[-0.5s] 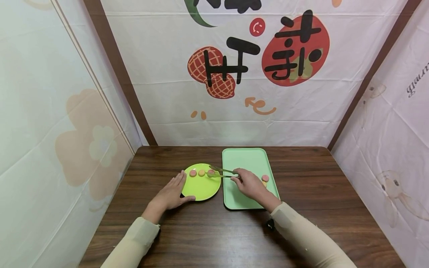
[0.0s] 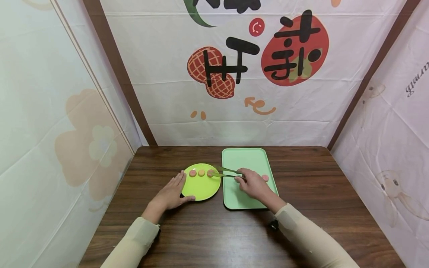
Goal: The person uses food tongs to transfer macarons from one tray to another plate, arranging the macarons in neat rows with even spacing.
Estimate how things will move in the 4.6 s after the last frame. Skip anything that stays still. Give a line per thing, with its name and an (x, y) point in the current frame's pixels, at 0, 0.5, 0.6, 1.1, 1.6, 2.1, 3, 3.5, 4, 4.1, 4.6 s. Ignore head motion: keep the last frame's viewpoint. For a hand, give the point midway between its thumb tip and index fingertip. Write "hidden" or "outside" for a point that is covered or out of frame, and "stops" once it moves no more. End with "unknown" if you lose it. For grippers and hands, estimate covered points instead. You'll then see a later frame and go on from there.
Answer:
metal food tongs: (228, 173) (233, 172) (235, 172) (241, 173) (247, 175) (250, 177) stops
right hand: (227, 175) (233, 175) (234, 175) (240, 177) (247, 178) (250, 181) stops

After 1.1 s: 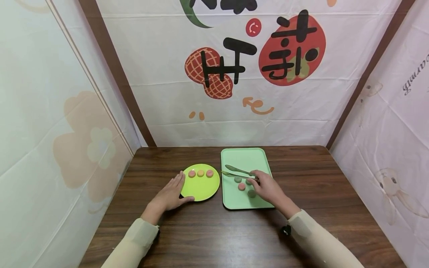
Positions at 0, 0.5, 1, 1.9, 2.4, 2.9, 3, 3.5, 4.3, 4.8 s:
metal food tongs: (240, 173) (246, 175) (249, 176) (251, 178) (251, 178) (252, 178) (252, 178) (252, 177) (247, 176) (242, 176)
green macaron: (238, 179) (238, 179) (238, 179) (238, 179) (239, 179) (239, 177) (239, 177) (239, 176) (234, 175) (229, 174)
right hand: (239, 177) (246, 178) (249, 181) (250, 182) (251, 181) (251, 181) (251, 181) (251, 181) (247, 180) (242, 180)

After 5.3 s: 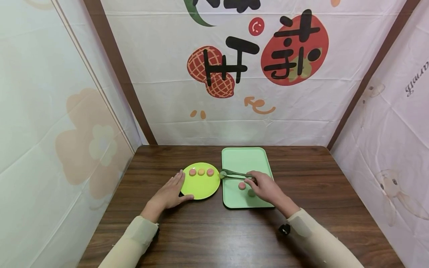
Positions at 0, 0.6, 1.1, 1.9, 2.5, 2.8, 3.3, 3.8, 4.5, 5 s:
metal food tongs: (237, 175) (229, 176) (222, 177) (212, 177) (206, 178) stops
green macaron: (223, 174) (216, 174) (208, 175) (199, 177) (194, 179) (193, 179) stops
right hand: (236, 178) (228, 178) (221, 179) (212, 179) (206, 180) (204, 181) (203, 183) (203, 181) (203, 182) (205, 179)

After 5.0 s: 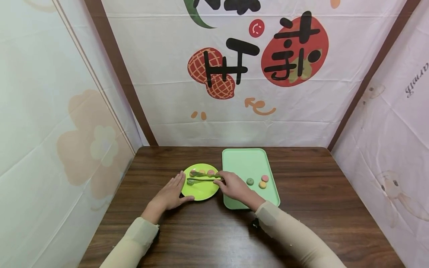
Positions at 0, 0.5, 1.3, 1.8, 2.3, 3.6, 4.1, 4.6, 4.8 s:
metal food tongs: (205, 177) (213, 175) (228, 173) (234, 172) (241, 173) (253, 182) (255, 184) stops
right hand: (206, 180) (213, 178) (227, 176) (235, 175) (242, 177) (253, 184) (255, 191) stops

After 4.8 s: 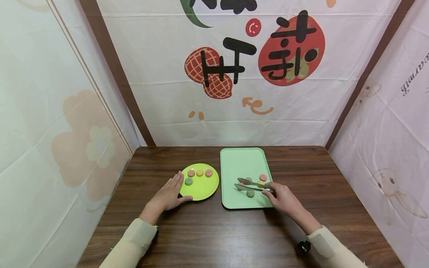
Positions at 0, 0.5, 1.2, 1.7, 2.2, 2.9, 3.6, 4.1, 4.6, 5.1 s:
metal food tongs: (253, 186) (253, 185) (249, 182) (245, 181) (236, 178) (225, 177) (217, 178) (214, 178) stops
pink macaron: (241, 186) (241, 184) (237, 181) (232, 180) (223, 177) (212, 175) (204, 177) (201, 178) stops
right hand: (253, 192) (253, 191) (249, 189) (245, 187) (236, 182) (225, 181) (217, 181) (213, 181) stops

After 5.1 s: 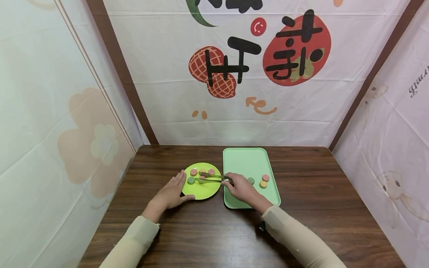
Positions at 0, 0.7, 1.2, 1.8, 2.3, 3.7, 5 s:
metal food tongs: (214, 179) (214, 179) (214, 177) (219, 177) (225, 177) (248, 174) (263, 180)
right hand: (213, 181) (213, 180) (213, 179) (218, 180) (225, 179) (248, 180) (262, 185)

